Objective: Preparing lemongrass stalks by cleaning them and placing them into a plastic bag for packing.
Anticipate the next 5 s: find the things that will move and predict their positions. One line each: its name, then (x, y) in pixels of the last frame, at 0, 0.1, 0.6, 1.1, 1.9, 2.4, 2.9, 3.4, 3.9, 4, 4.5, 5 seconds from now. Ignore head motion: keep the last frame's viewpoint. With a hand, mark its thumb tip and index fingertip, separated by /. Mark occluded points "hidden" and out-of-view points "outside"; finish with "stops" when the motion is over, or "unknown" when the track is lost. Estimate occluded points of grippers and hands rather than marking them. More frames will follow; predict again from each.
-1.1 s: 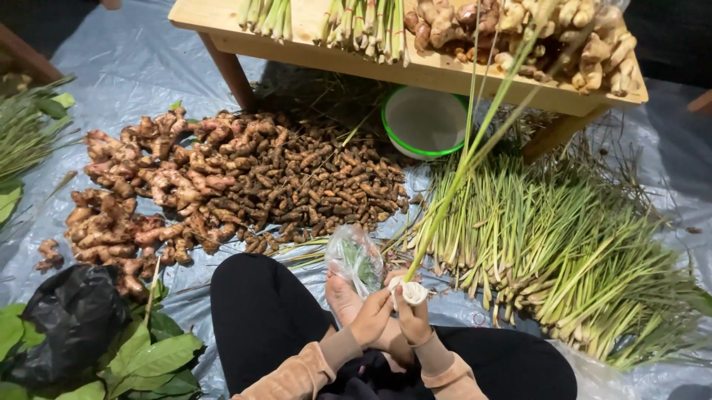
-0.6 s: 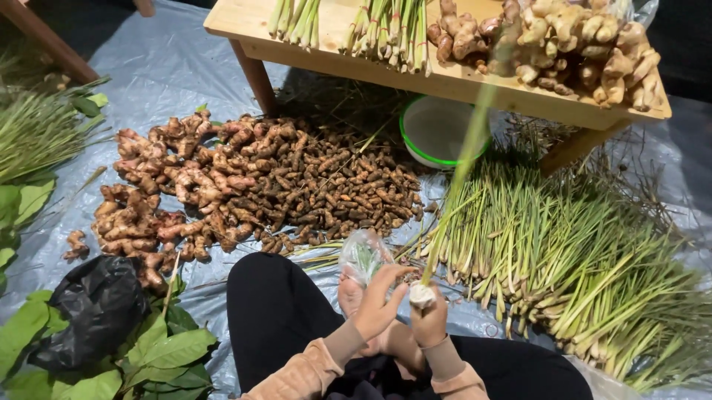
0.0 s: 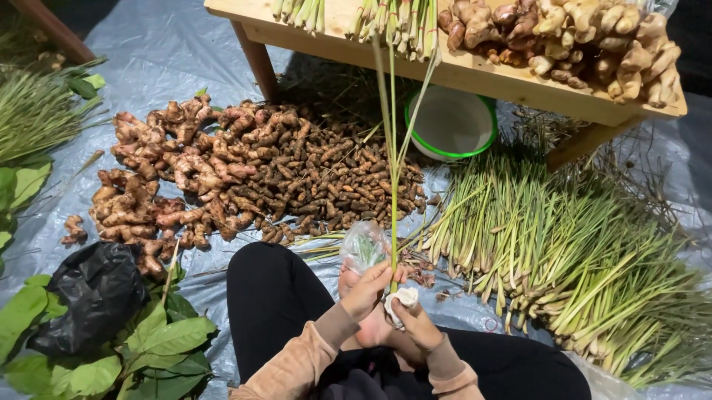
lemongrass stalk: (394, 187) (385, 192) (450, 210) (457, 302) (482, 336) (340, 117) outside hidden hidden hidden hidden hidden
white wiping cloth: (403, 301) (409, 296) (452, 283) (490, 286) (630, 333) (613, 314) (594, 294) (575, 273) (626, 332) (648, 345) (670, 346) (619, 317)
left hand: (394, 272)/(396, 280) (393, 270)/(400, 279) (409, 296)/(414, 304) (418, 331)/(415, 342) (368, 344)/(368, 357) (307, 196)/(313, 204) (303, 23)/(300, 26) (315, 49)/(314, 35) (405, 302)/(414, 299) (406, 324)/(414, 322) stops
right hand: (394, 303)/(389, 300) (399, 300)/(393, 296) (453, 280)/(436, 269) (487, 275)/(468, 277) (611, 304)/(586, 300) (349, 265)/(333, 265) (349, 257)/(339, 252) (358, 249)/(352, 237) (660, 354)/(644, 318) (679, 364)/(664, 334) (669, 339)/(676, 342) (610, 320)/(619, 333)

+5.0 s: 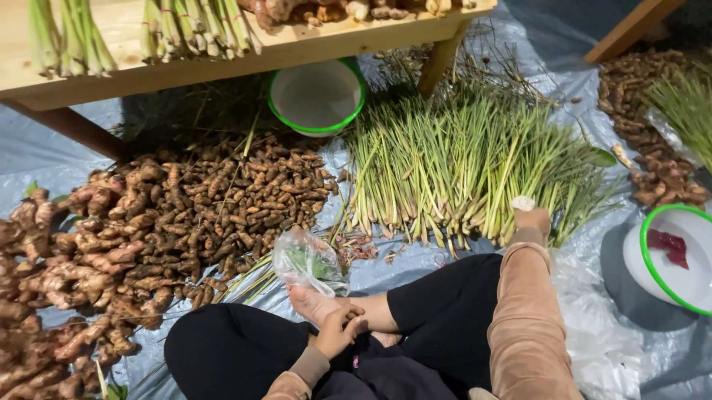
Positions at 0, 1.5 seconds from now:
white wiping cloth: (524, 203) (385, 242)
left hand: (358, 320)/(362, 314) (358, 278)/(359, 267)
right hand: (519, 210)/(530, 216) (371, 236)/(373, 239)

